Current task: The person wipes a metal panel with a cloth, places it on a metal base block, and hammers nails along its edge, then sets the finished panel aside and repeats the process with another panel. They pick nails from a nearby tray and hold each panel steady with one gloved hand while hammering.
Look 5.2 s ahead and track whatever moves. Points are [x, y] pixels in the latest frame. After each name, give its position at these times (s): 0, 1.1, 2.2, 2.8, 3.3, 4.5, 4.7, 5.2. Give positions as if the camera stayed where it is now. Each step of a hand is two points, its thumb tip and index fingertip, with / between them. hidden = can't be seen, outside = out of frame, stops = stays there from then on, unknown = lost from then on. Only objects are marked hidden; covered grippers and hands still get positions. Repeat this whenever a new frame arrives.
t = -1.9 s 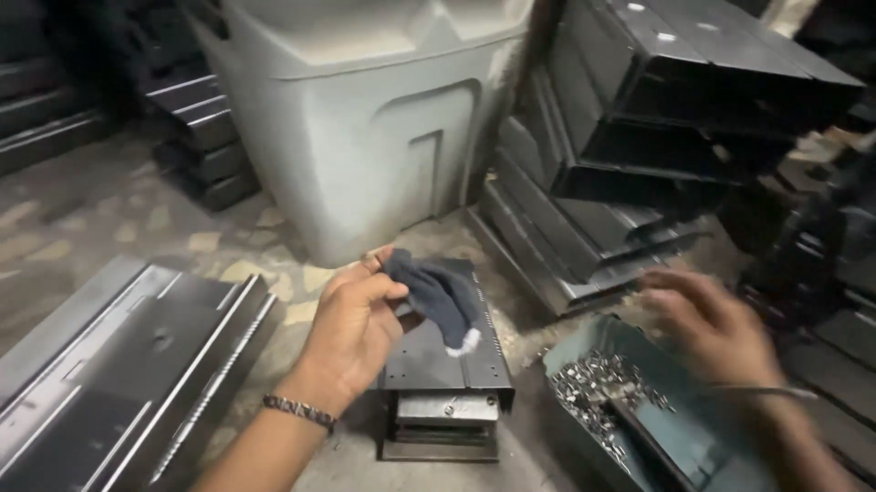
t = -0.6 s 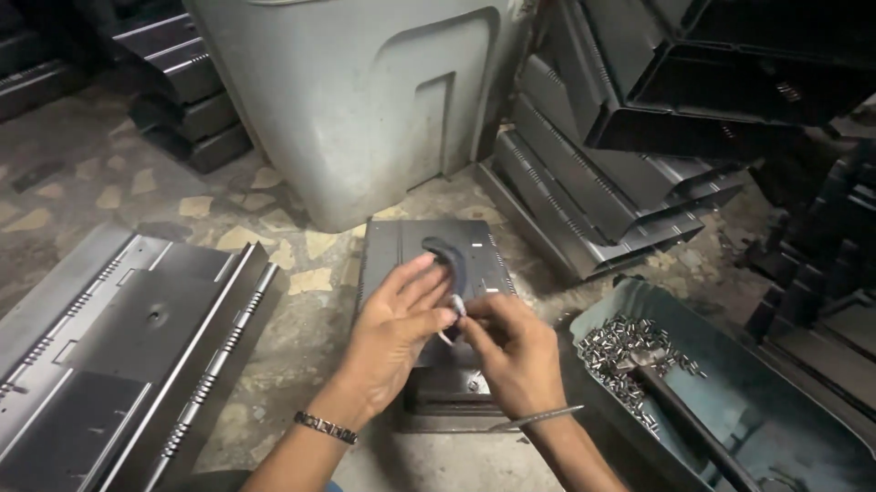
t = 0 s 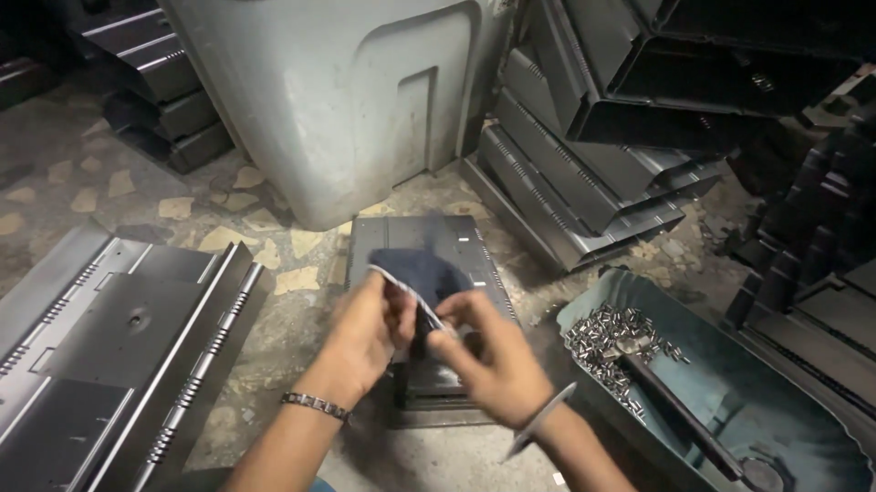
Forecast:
grey folded sheet-metal panel: [427, 260] [427, 260] [427, 260] [427, 260] [427, 277] [439, 240] stops
left hand: [384, 276]/[405, 302] [379, 259]/[395, 274] [351, 231]/[374, 228] [300, 211]/[318, 203] [369, 285]/[380, 299] [368, 276]/[365, 250] [378, 280]/[370, 247] [377, 281]/[367, 250]
right hand: [438, 336]/[444, 318] [337, 461]/[343, 417] [323, 452]/[357, 450] [333, 434]/[345, 420] [530, 311]/[530, 321] [608, 347]/[606, 340] [615, 334]/[613, 333] [531, 332]/[530, 325]

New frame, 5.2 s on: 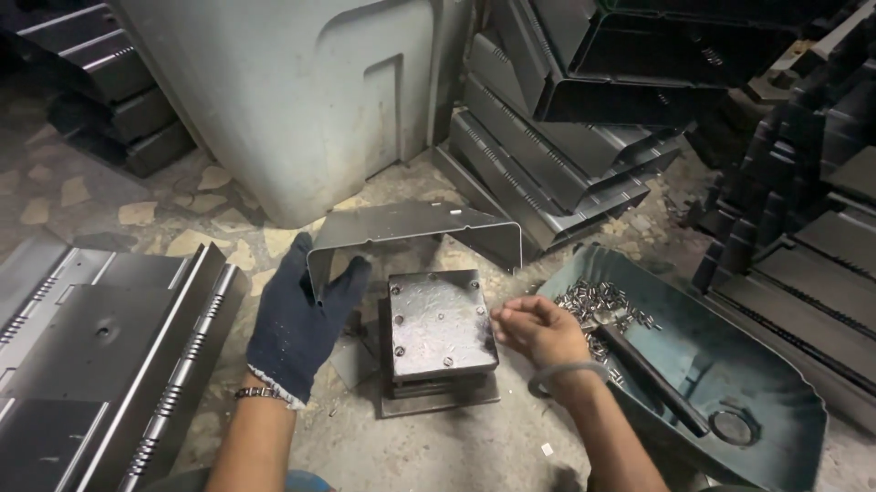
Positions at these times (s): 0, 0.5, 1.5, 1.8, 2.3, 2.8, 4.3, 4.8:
hammer with dark handle: [646, 373] [646, 373] [646, 373] [646, 373] [646, 373] [646, 373] [597, 258] [571, 316]
left hand: [355, 271]/[342, 240] [347, 280]/[342, 248] [362, 278]/[360, 272] [370, 274]/[354, 267] [363, 289]/[359, 271] [374, 279]/[356, 259] [371, 280]/[372, 282] [368, 280]/[366, 283]
right hand: [510, 313]/[508, 306] [483, 329]/[490, 317] [499, 303]/[484, 289] [499, 308]/[490, 290] [501, 310]/[494, 290] [502, 311]/[493, 293] [573, 292]/[577, 306] [549, 355]/[571, 360]

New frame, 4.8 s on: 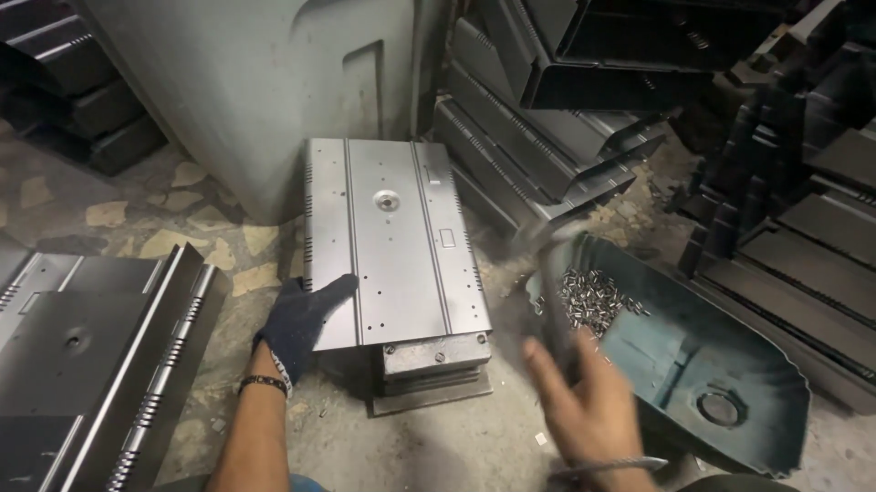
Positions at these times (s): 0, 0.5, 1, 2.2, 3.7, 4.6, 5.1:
grey folded sheet-metal panel: [391, 238] [396, 241] [396, 242] [414, 224] [403, 210] stops
hammer with dark handle: [556, 314] [523, 353] [516, 363] [586, 316] [583, 335] stops
left hand: [349, 284]/[347, 286] [356, 284]/[351, 289] [354, 287]/[348, 289] [312, 252]/[326, 258] [344, 255]/[325, 233] [349, 259]/[329, 238] [346, 264]/[334, 243]
right hand: [535, 354]/[557, 358] [513, 382]/[537, 381] [503, 405]/[524, 399] [565, 341]/[554, 336] [412, 307]/[410, 301] [412, 349]/[408, 308] [400, 357]/[397, 322]

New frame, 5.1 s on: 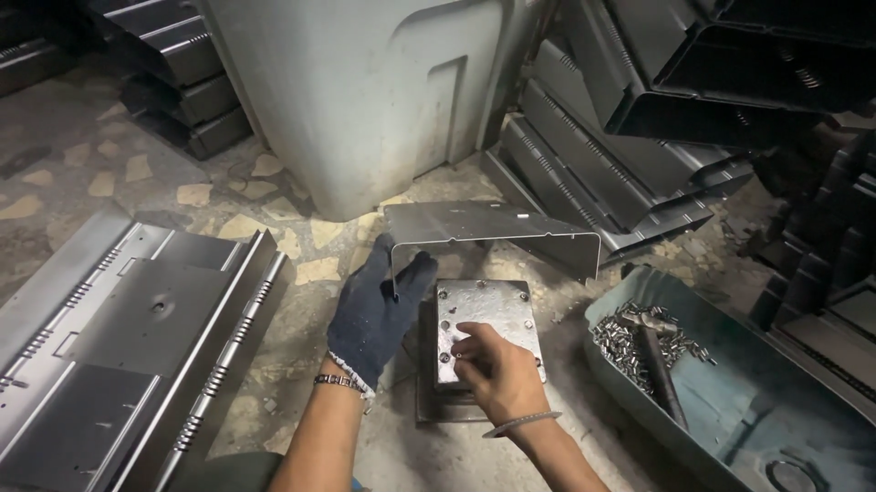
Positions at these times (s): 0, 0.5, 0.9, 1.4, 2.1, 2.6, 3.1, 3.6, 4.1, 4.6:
grey folded sheet-metal panel: [486, 223] [487, 225] [486, 225] [484, 226] [486, 228] [471, 261] [490, 242] [481, 264] stops
left hand: [425, 267]/[413, 246] [426, 272]/[409, 244] [424, 273]/[412, 247] [424, 273]/[413, 247] [430, 279]/[411, 244] [416, 334]/[417, 281] [445, 291]/[439, 271] [440, 288]/[433, 298] stops
right hand: [461, 365]/[461, 330] [463, 339]/[466, 312] [453, 316]/[456, 307] [463, 356]/[466, 336] [476, 343]/[475, 335] [562, 270]/[547, 299] [554, 299]/[558, 294] [549, 305]/[555, 313] [550, 305]/[556, 315] [550, 305]/[564, 316]

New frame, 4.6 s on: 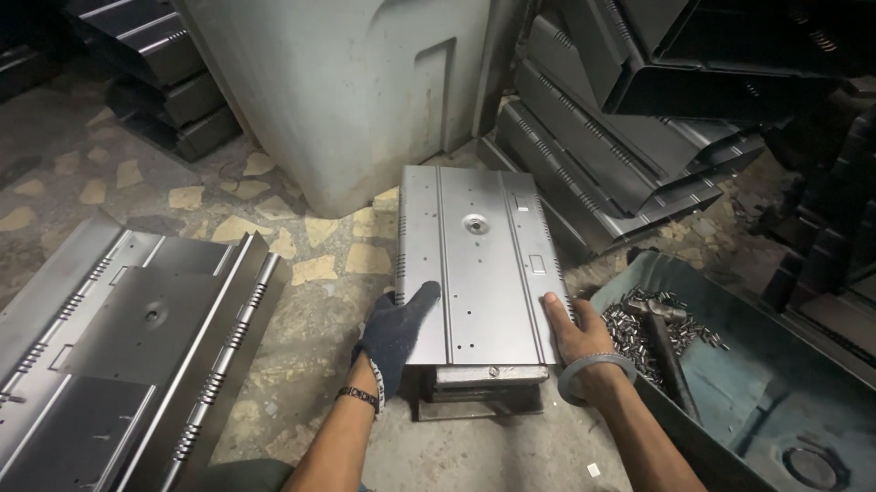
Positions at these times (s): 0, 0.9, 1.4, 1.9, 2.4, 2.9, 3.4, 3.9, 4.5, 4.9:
hammer with dark handle: [667, 355] [667, 355] [667, 355] [667, 355] [667, 355] [663, 317] [660, 280] [519, 372] [635, 333] [574, 318]
right hand: [550, 296]/[567, 305] [550, 296]/[563, 305] [549, 296]/[565, 305] [547, 298]/[569, 306] [547, 300]/[565, 307] [620, 288]/[635, 286] [650, 284]/[645, 306] [512, 409]/[533, 401] [565, 389]/[584, 383] [573, 380]/[572, 387]

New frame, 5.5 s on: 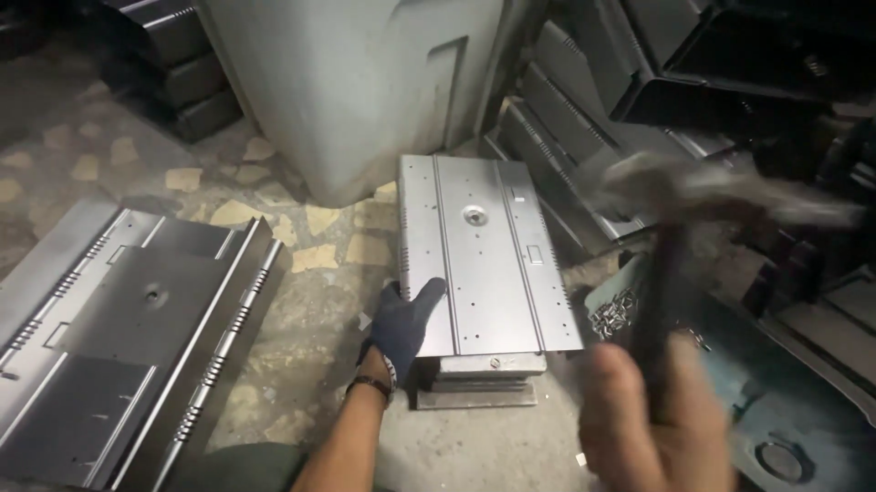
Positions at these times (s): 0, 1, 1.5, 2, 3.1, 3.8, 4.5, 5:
grey folded sheet-metal panel: [480, 251] [484, 254] [482, 253] [480, 251] [484, 256] [481, 263] [513, 219] [508, 213]
hammer with dark handle: [657, 307] [522, 324] [522, 257] [531, 273] [565, 302] [647, 333] [654, 335] [642, 338]
left hand: [442, 284]/[423, 289] [443, 285]/[422, 290] [440, 285]/[413, 289] [432, 284]/[414, 288] [437, 287]/[424, 291] [430, 285]/[431, 292] [444, 266]/[420, 235] [448, 259]/[418, 237]
right hand: [600, 367]/[608, 367] [507, 353]/[524, 377] [521, 294]/[521, 317] [523, 306]/[528, 332] [564, 327]/[573, 341] [637, 341]/[634, 317] [633, 342]/[634, 339] [603, 350]/[603, 350]

